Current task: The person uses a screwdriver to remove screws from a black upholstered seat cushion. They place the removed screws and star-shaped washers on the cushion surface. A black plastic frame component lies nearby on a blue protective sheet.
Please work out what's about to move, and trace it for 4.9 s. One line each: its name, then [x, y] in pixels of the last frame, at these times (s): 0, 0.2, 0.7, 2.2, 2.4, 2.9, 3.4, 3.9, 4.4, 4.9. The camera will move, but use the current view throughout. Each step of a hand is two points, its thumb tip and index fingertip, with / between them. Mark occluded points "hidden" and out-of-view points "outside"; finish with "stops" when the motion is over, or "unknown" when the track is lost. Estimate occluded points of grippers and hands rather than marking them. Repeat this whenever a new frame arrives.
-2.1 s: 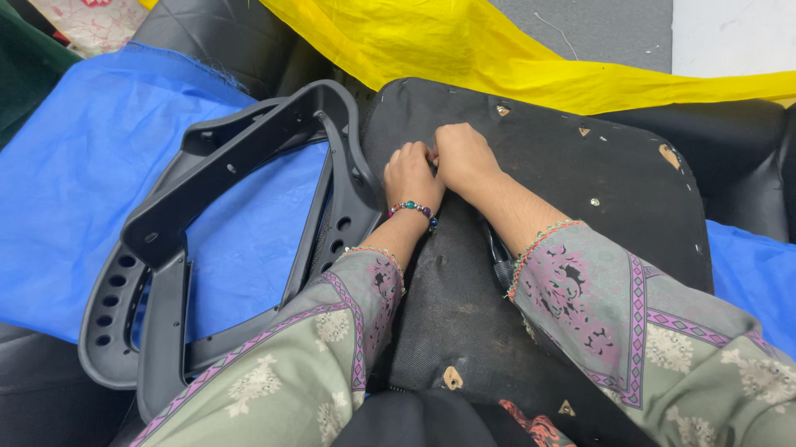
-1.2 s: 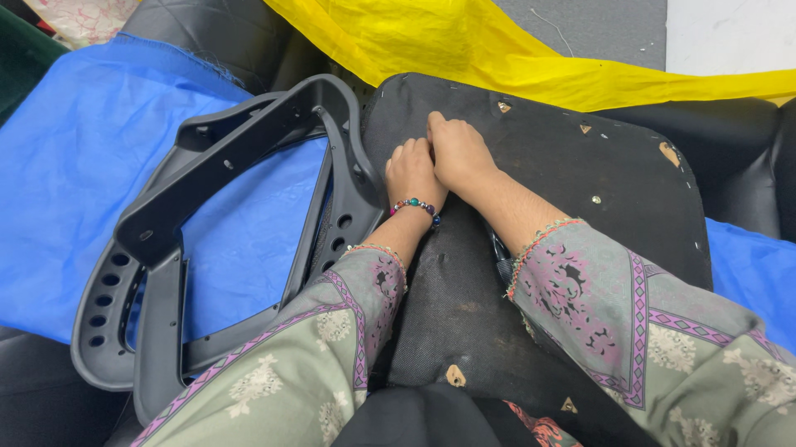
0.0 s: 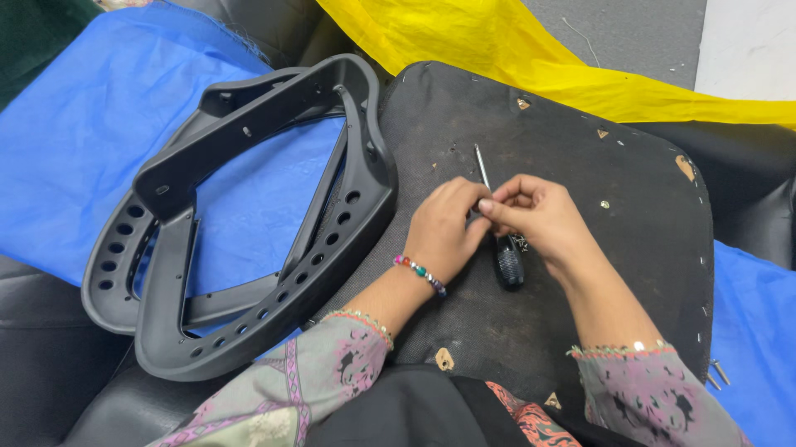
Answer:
black-handled screwdriver: [495, 219] [495, 219] [495, 219] [495, 219] [460, 193] [369, 183] stops
metal bolt with washer: [479, 207] [504, 241] [543, 294] [719, 342] [703, 331] [692, 332] hidden hidden hidden hidden
left hand: [487, 215]/[484, 200] [503, 259]/[499, 244] [550, 314]/[548, 294] [589, 260]/[586, 251] [531, 245]/[527, 211] [507, 249]/[497, 217] [493, 215]/[462, 173] [508, 207]/[496, 162] [506, 208]/[493, 164] [521, 247]/[530, 205]
right hand: [485, 207]/[492, 204] [502, 246]/[509, 244] [551, 290]/[557, 295] [716, 335]/[727, 331] [696, 334]/[708, 328] [701, 331]/[712, 322] [645, 253]/[663, 230] [522, 222]/[540, 193] [490, 207]/[497, 178] [550, 155]/[576, 127]

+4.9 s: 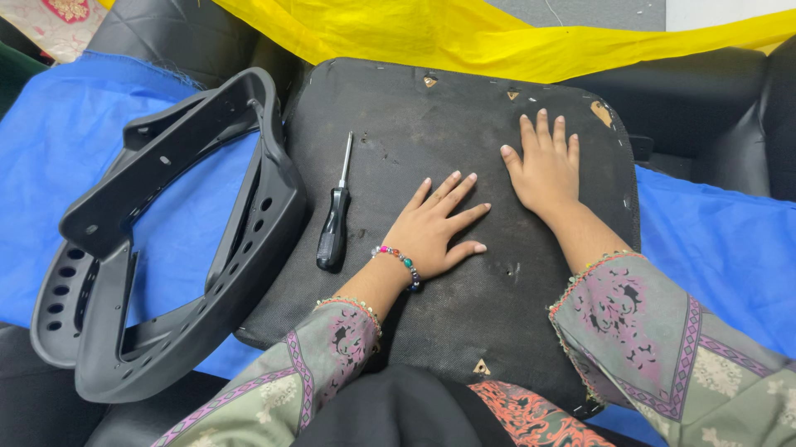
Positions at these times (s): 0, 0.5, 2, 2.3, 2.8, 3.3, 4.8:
black-handled screwdriver: [340, 199] [340, 199] [344, 183] [484, 196] [616, 163] [610, 161] [541, 120]
left hand: [485, 249]/[487, 205] [462, 226]/[475, 203] [353, 221]/[333, 204] [489, 242]/[480, 212] [537, 211]/[529, 174] [514, 177]/[520, 162] [513, 165]/[512, 162]
right hand: [503, 150]/[526, 117] [521, 185]/[513, 172] [488, 218]/[488, 187] [511, 202]/[513, 162] [565, 174]/[560, 177] [555, 166]/[554, 171] [521, 150]/[534, 139]

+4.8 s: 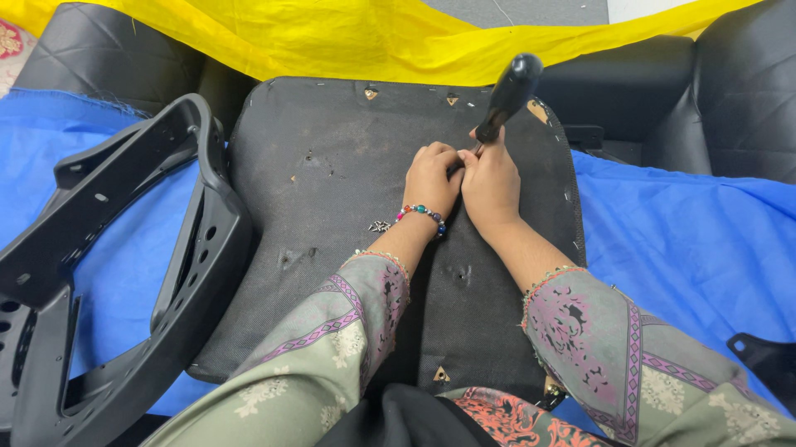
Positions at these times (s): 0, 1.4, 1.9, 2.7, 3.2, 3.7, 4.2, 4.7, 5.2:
black-handled screwdriver: [494, 120] [487, 123] [484, 117] [467, 120] [467, 126] [445, 121] [494, 108] [473, 115] [472, 120]
right hand: [464, 150]/[475, 139] [461, 146]/[474, 146] [461, 146]/[471, 142] [455, 139]/[468, 129] [444, 140]/[443, 134] [453, 134]/[440, 130] [502, 104]/[480, 118] [491, 122]/[464, 121] [496, 104]/[454, 130]

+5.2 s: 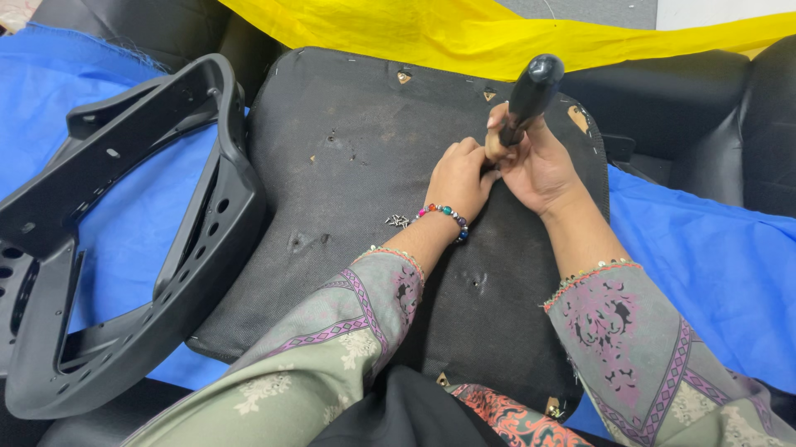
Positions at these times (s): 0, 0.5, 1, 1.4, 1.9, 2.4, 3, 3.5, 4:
black-handled screwdriver: [516, 122] [515, 122] [511, 117] [529, 122] [522, 129] [515, 219] [502, 211] [507, 208] [510, 208]
right hand: [544, 108]/[495, 130] [539, 116]/[500, 137] [546, 121]/[498, 124] [536, 104]/[513, 145] [540, 136]/[521, 127] [484, 202]/[496, 188] [475, 201]/[502, 182] [478, 196]/[504, 189] [483, 195]/[504, 189]

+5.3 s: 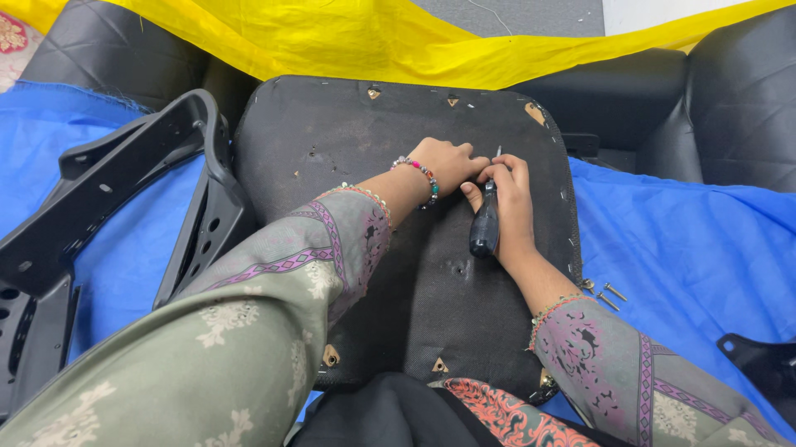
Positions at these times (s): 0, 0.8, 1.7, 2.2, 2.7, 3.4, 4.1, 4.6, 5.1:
black-handled screwdriver: [490, 197] [497, 195] [513, 192] stops
left hand: [469, 176]/[477, 170] [467, 177]/[477, 160] [474, 164]/[469, 148] [483, 163]/[465, 169] [472, 167]/[461, 155] [485, 157]/[465, 165] [483, 154]/[468, 159] [478, 168]/[478, 147] [486, 158]/[465, 167]
right hand: [462, 185]/[482, 182] [469, 178]/[487, 171] [489, 170]/[506, 155] [488, 168]/[502, 163] stops

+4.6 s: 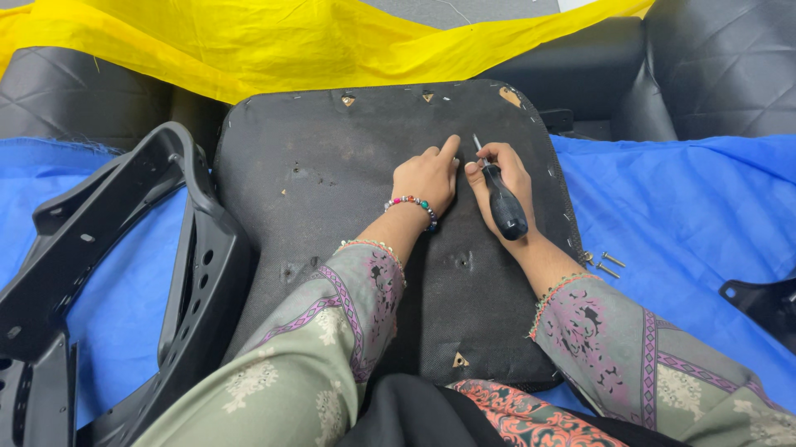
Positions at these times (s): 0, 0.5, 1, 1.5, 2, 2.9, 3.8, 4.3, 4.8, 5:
left hand: [456, 164]/[453, 143] [463, 153]/[444, 164] [454, 158]/[450, 148] [462, 158]/[440, 162] [459, 163]/[452, 161] [465, 156]/[449, 155] [451, 157]/[450, 146] [453, 161]/[435, 161] [450, 161]/[446, 159] [453, 158]/[436, 147]

